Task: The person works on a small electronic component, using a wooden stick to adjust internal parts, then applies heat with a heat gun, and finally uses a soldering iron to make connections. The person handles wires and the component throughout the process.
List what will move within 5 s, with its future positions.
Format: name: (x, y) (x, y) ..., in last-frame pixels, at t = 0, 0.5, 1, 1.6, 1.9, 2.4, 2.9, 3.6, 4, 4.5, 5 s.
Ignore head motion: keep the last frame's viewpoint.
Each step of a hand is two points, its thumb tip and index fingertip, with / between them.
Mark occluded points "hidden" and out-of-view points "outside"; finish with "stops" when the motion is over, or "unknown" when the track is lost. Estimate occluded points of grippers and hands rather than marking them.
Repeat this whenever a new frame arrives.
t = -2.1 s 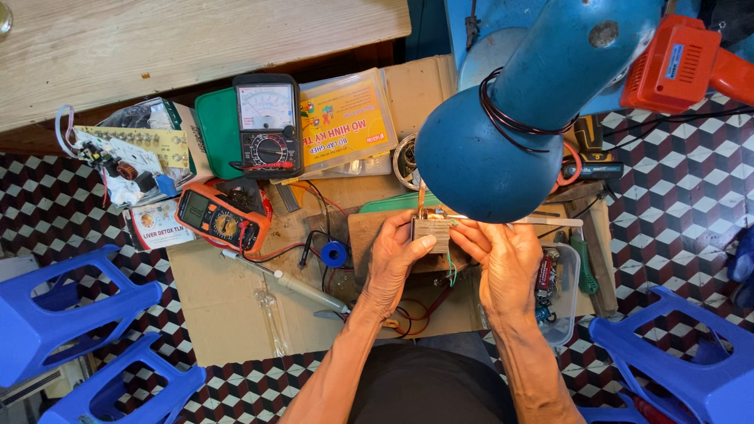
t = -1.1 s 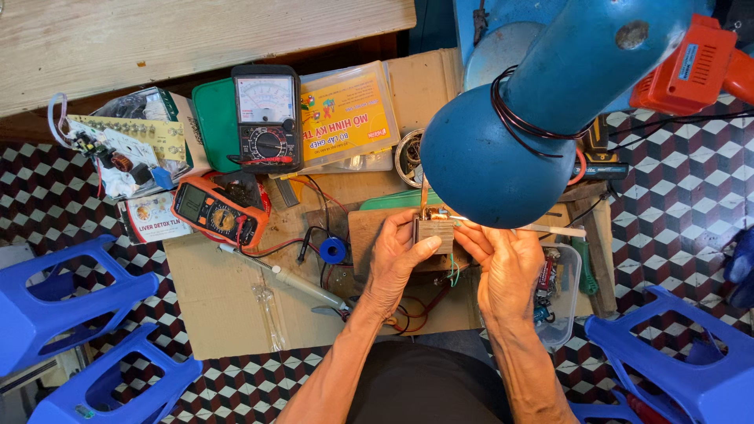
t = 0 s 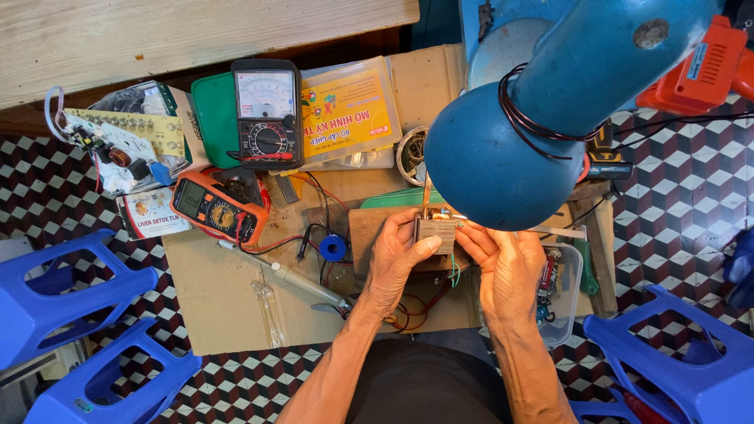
small transformer with green wires and copper strip: (435, 234) (436, 234) (438, 236) (438, 236) (440, 238) (439, 240) (440, 240) (429, 241) (426, 241) (415, 241) (412, 240)
thin flat stick tool: (521, 227) (522, 227) (521, 229) (522, 237) (506, 236) (483, 235) (483, 235) (482, 230) (484, 229) (527, 243) (491, 316)
left hand: (434, 242)/(424, 213) (433, 243)/(424, 213) (435, 244)/(424, 215) (445, 246)/(424, 214) (453, 249)/(427, 215) (452, 251)/(426, 218) (452, 250)/(427, 218) (449, 247)/(413, 213) (447, 244)/(410, 212) (412, 246)/(404, 218) (397, 241)/(412, 219)
right hand: (497, 218)/(489, 211) (494, 220)/(488, 211) (496, 220)/(491, 209) (500, 225)/(495, 212) (508, 228)/(500, 217) (504, 233)/(499, 225) (504, 232)/(500, 226) (495, 231)/(492, 222) (494, 228)/(487, 216) (526, 241)/(508, 232) (483, 319)/(475, 319)

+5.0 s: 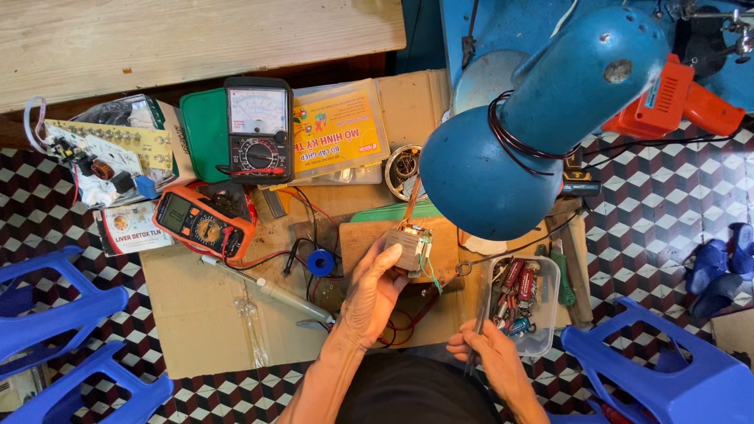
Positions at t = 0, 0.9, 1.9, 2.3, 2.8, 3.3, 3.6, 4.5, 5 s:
small transformer with green wires and copper strip: (406, 250) (411, 252) (417, 251) (420, 253) stops
left hand: (394, 251)/(405, 230) (400, 249)/(414, 232) (416, 261)/(407, 226) (431, 269)/(409, 229) (435, 271)/(413, 231) (434, 273)/(412, 230) (431, 271)/(411, 228) (429, 269)/(411, 225) (419, 265)/(410, 225)
right hand: (470, 327)/(463, 327) (439, 259)/(437, 247) (465, 249)/(453, 246) (465, 253)/(453, 247) (470, 250)/(459, 247) (464, 253)/(457, 250) (465, 254)/(457, 254) (465, 252)/(458, 250) (458, 248)/(455, 239)

